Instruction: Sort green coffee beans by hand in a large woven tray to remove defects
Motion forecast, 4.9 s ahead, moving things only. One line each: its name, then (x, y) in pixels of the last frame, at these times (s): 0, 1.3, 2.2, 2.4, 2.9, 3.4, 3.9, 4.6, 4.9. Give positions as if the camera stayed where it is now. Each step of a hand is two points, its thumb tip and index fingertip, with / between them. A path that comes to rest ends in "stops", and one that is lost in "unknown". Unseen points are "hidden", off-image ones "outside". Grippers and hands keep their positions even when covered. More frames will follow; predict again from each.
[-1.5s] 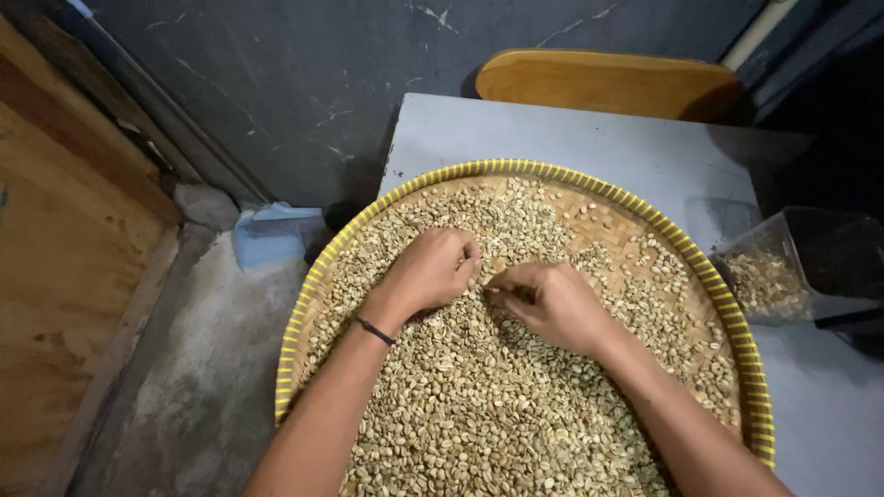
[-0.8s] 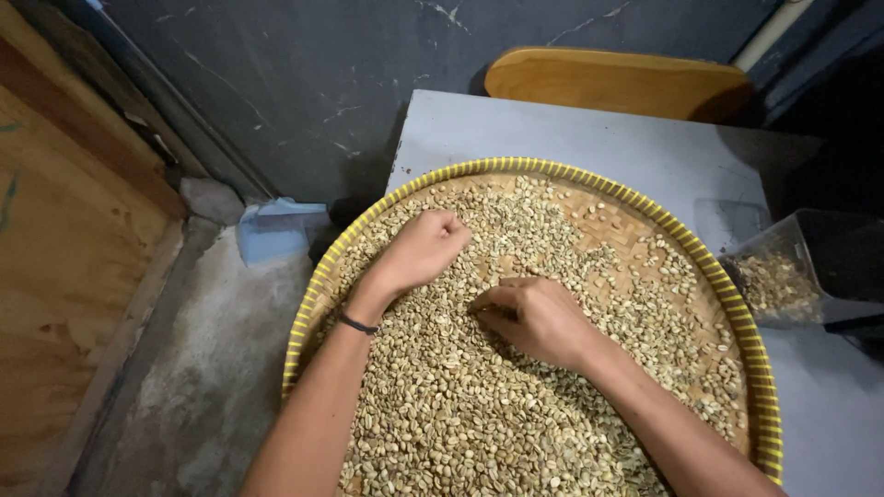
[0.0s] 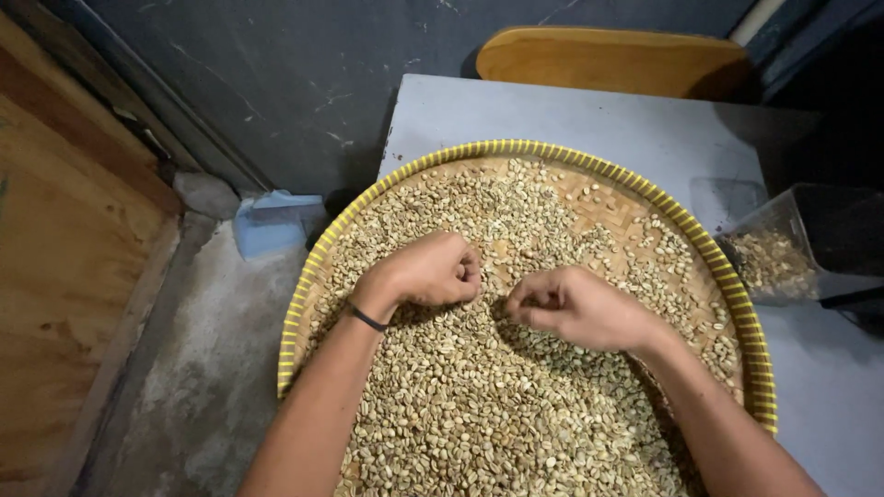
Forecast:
left hand: (468, 295)/(462, 302) (479, 300)/(483, 294) (467, 285)/(458, 294) (467, 279)/(461, 289) (467, 297)/(476, 298) (477, 306)/(474, 308) (471, 222)/(477, 230) (488, 276)/(496, 272) (486, 275)/(499, 273)
right hand: (519, 310)/(510, 325) (543, 300)/(536, 300) (500, 306)/(487, 299) (499, 304)/(488, 300) (515, 293)/(513, 290) (564, 245)/(563, 243) (533, 292)/(523, 286) (562, 250)/(553, 259) (567, 247)/(556, 255)

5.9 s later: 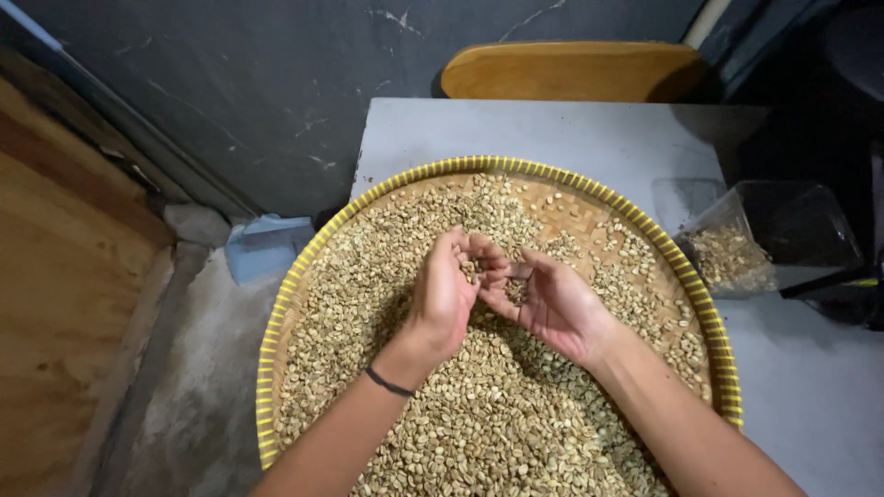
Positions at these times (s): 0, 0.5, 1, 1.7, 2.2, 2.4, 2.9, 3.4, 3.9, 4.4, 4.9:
pile of green coffee beans: (474, 364) (474, 364) (474, 364) (487, 318) (480, 336) (479, 349) (473, 360) (472, 365) (471, 374) stops
handful of defective coffee beans: (472, 269) (521, 293) (540, 284) hidden hidden hidden hidden hidden hidden hidden hidden
left hand: (454, 228)/(483, 244) (519, 255)/(534, 233) (483, 246)/(486, 215) (593, 364)/(593, 301) (584, 364)/(582, 306) (559, 355)/(562, 308) (447, 248)/(457, 225) (446, 264)/(454, 221) (442, 270)/(454, 222) (436, 290)/(446, 250) (463, 313)/(472, 313)
right hand: (527, 244)/(497, 264) (528, 253)/(492, 254) (521, 254)/(530, 278) (793, 154)/(800, 198) (723, 247)/(722, 207) (596, 301)/(614, 254) (430, 327)/(459, 272) (425, 404)/(419, 334) (489, 409)/(469, 342) (564, 329)/(539, 310) (493, 344)/(489, 334)

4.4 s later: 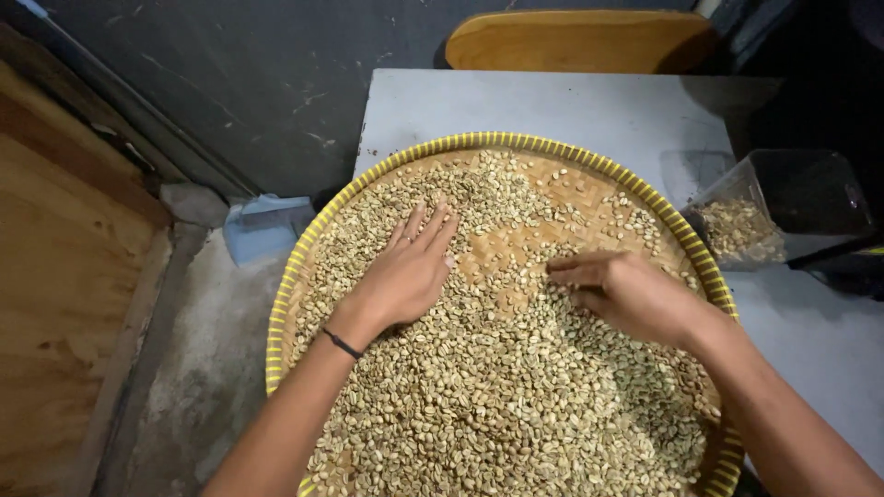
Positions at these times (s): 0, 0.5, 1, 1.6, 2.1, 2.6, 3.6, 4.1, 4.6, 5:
left hand: (446, 261)/(455, 222) (474, 283)/(482, 283) (484, 297)/(488, 295) (487, 300)/(481, 299) (448, 232)/(451, 234) (445, 235)/(458, 234) (471, 294)/(468, 296) (462, 255)/(469, 269) (471, 274)/(477, 275) (477, 311)/(476, 314)
right hand: (576, 298)/(550, 280) (503, 314)/(500, 304) (520, 300)/(518, 295) (550, 266)/(530, 274) (519, 279)/(505, 269) (508, 286)/(492, 281) (549, 254)/(533, 252) (502, 300)/(488, 298) (541, 246)/(538, 256) (532, 293)/(522, 301)

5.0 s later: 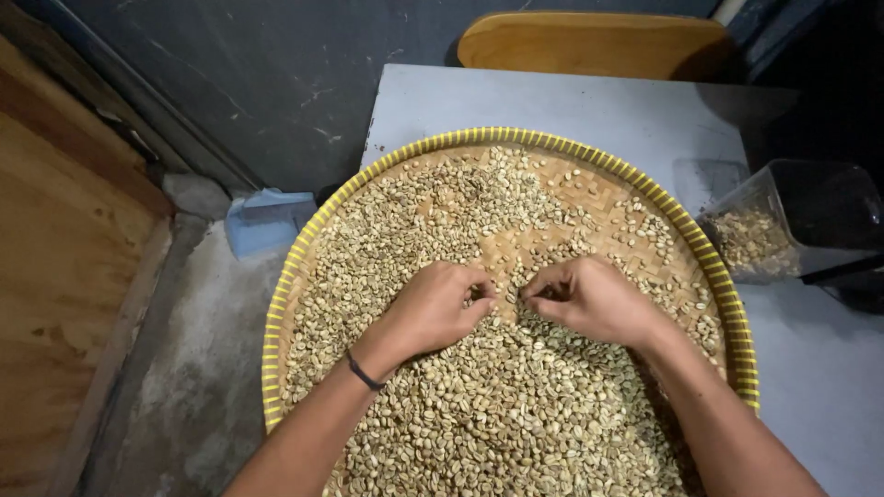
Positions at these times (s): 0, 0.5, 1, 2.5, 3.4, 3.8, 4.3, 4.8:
left hand: (482, 317)/(481, 320) (497, 307)/(504, 309) (501, 314)/(505, 318) (461, 273)/(471, 269) (469, 264)/(471, 263) (451, 220)/(465, 234) (458, 239)/(462, 252) (444, 257)/(451, 256)
right hand: (539, 301)/(528, 309) (535, 312)/(523, 302) (544, 302)/(540, 297) (529, 312)/(525, 316) (530, 316)/(521, 315) (551, 270)/(534, 272) (516, 285)/(511, 276) (509, 292)/(516, 286)

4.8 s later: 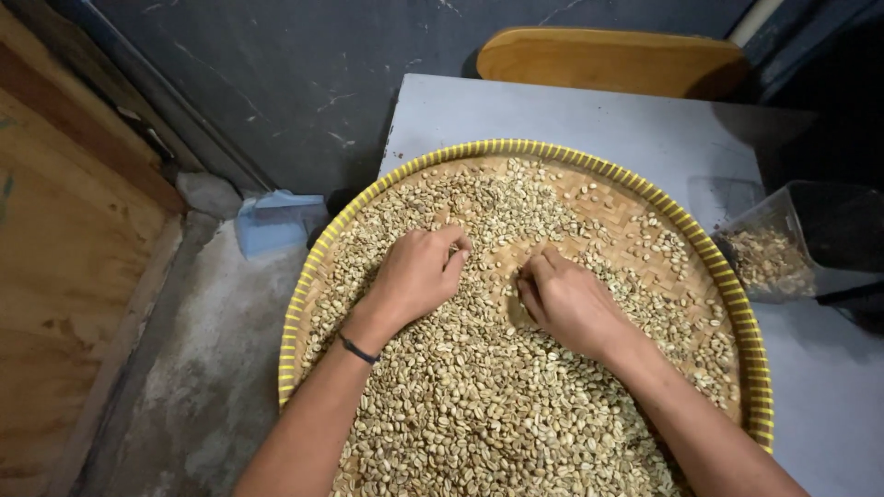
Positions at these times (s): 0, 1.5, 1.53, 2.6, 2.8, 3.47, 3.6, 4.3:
left hand: (462, 264)/(468, 264) (442, 276)/(447, 283) (441, 276)/(446, 282) (453, 253)/(455, 268) (448, 239)/(452, 250) (456, 297)/(469, 293) (461, 300)/(474, 297) (448, 236)/(456, 248)
right hand: (524, 302)/(531, 296) (474, 294)/(471, 288) (472, 294)/(468, 288) (494, 293)/(486, 291) (482, 305)/(477, 299) (503, 290)/(487, 287) (501, 298)/(485, 287) (492, 299)/(491, 287)

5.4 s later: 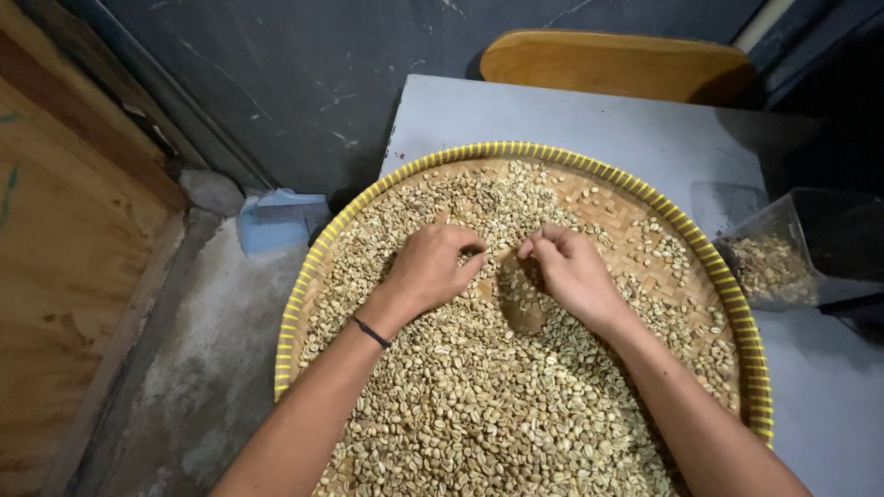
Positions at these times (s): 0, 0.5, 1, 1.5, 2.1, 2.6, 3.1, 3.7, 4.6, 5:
left hand: (476, 261)/(483, 262) (473, 267)/(466, 274) (446, 233)/(454, 246) (441, 288)/(449, 292) (441, 287)/(446, 293) (438, 285)/(443, 286) (450, 302)/(460, 300) (455, 280)/(450, 296) (447, 329)/(456, 320) (440, 264)/(440, 276)
right hand: (533, 252)/(511, 263) (502, 288)/(497, 283) (492, 289)/(479, 281) (488, 299)/(479, 295) (477, 312)/(466, 309) (503, 286)/(500, 295) (525, 279)/(518, 282) (489, 287)/(478, 281) (513, 283)/(496, 288) (468, 324)/(460, 314)

